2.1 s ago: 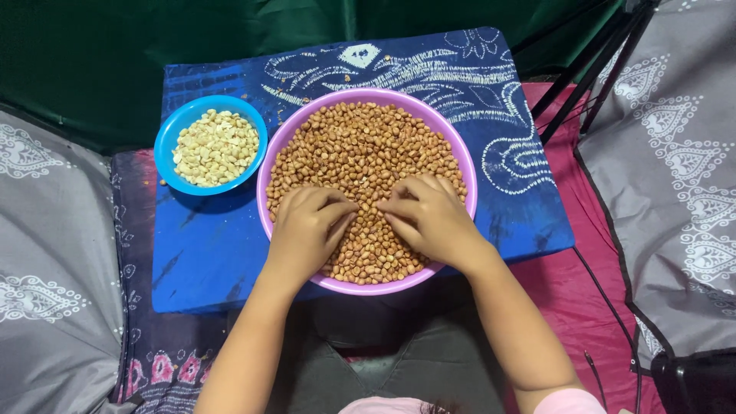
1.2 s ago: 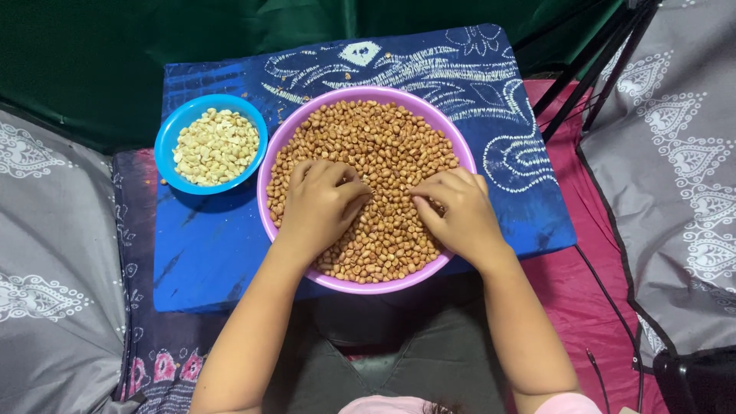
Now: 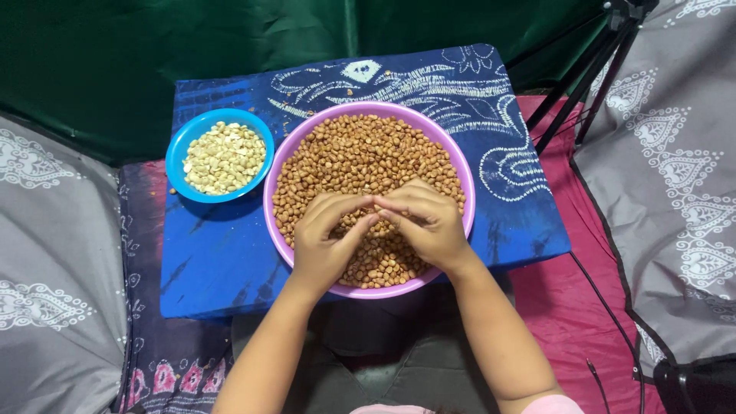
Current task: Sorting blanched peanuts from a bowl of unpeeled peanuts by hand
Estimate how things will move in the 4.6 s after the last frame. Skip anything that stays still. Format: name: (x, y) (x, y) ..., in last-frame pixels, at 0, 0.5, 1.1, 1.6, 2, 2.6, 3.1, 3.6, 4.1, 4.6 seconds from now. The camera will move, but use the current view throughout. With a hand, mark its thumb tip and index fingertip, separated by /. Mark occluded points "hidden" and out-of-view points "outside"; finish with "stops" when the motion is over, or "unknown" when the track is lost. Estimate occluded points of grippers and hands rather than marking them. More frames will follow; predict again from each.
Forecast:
peanut: (376, 207) (370, 217) (375, 221) (376, 225) (375, 223) (377, 227) (371, 219) (371, 219) (374, 220) (377, 223)
left hand: (375, 216)/(373, 201) (368, 222)/(367, 212) (374, 230)/(373, 217) (373, 229)/(373, 219) (373, 229)/(371, 220) (374, 232)/(375, 222) (368, 228)/(369, 217) (371, 227)/(369, 207) (373, 225)/(372, 217) (372, 227)/(375, 215)
right hand: (379, 210)/(374, 202) (373, 221)/(372, 219) (375, 220)/(376, 221) (376, 219)/(377, 223) (376, 220)/(377, 225) (383, 218)/(386, 227) (374, 219)/(373, 216) (377, 219)/(371, 218) (375, 219)/(374, 219) (381, 218)/(377, 223)

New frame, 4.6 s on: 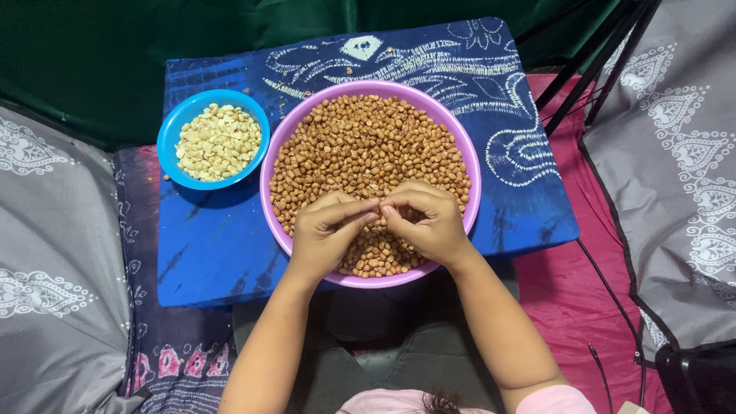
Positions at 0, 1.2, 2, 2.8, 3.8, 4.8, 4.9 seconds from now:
left hand: (374, 212)/(377, 201) (377, 214)/(377, 201) (370, 209)/(369, 195) (374, 212)/(368, 202) (373, 213)/(375, 208) (373, 216)/(375, 215) (375, 217)/(376, 216)

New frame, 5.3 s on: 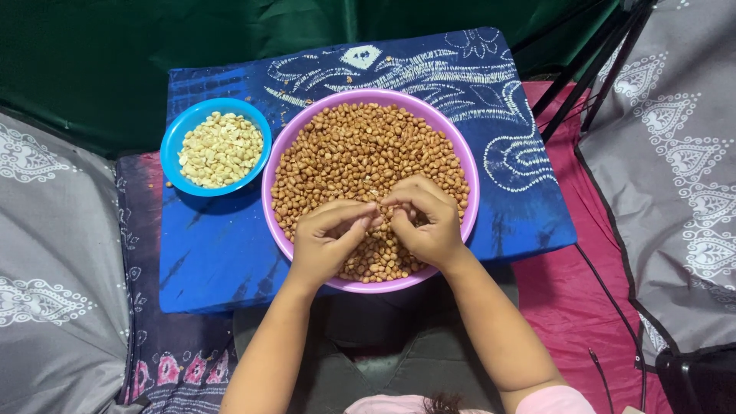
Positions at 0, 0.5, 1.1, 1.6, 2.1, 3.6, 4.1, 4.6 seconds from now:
right hand: (393, 205)/(385, 206) (378, 212)/(377, 211) (379, 214)/(384, 219) (378, 214)/(382, 218) (380, 212)/(386, 217) (380, 203)/(377, 208) (380, 210)/(377, 210) (379, 209)/(377, 212)

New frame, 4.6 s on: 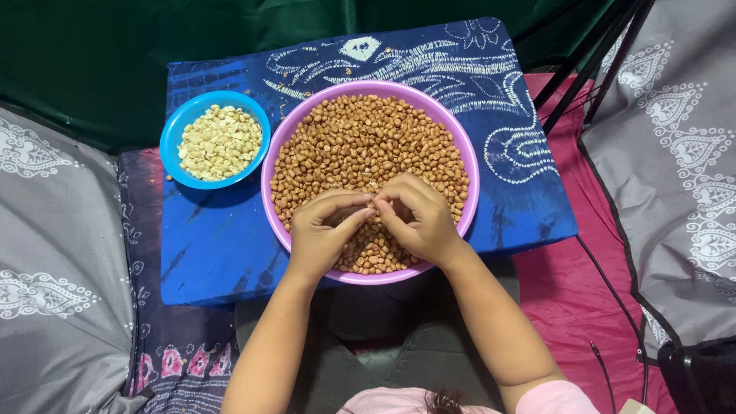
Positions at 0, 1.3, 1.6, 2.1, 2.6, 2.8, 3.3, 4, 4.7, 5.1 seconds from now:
right hand: (377, 200)/(376, 203) (378, 205)/(377, 209) (380, 205)/(377, 204) (377, 208)/(376, 209) (381, 209)/(385, 216) (383, 207)/(388, 213) (377, 207)/(375, 207) (378, 209)/(377, 212) (382, 206)/(384, 212) (378, 206)/(379, 207)

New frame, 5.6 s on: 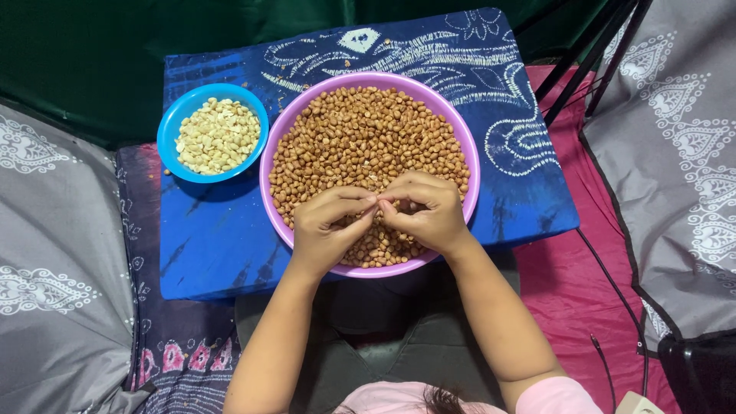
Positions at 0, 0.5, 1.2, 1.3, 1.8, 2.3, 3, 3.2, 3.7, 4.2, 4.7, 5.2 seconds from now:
right hand: (379, 197)/(378, 199) (380, 198)/(385, 204) (378, 201)/(382, 208) (378, 202)/(384, 208) (387, 192)/(391, 211) (376, 200)/(378, 201) (382, 197)/(385, 205) (385, 195)/(389, 208) (379, 196)/(381, 196) stops

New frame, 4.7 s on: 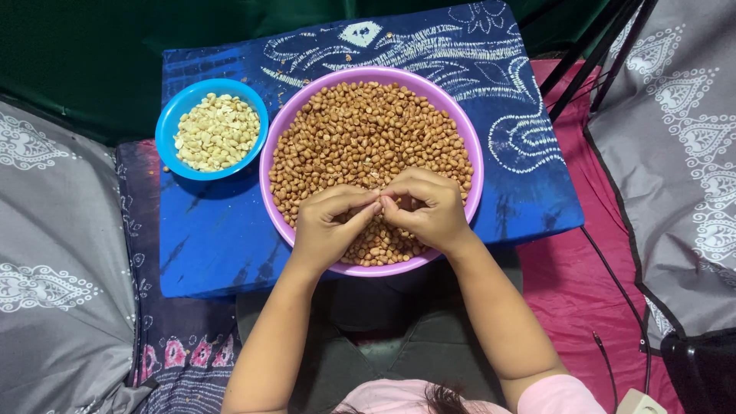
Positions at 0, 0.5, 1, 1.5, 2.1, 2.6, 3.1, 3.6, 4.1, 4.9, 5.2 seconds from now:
right hand: (380, 193)/(380, 197) (383, 191)/(382, 198) (381, 197)/(379, 192) (381, 196)/(379, 197) (382, 194)/(385, 203) (393, 187)/(388, 204) (379, 200)/(379, 199) (382, 196)/(382, 203) (392, 191)/(386, 191) (405, 183)/(405, 179) (400, 205)/(399, 200)

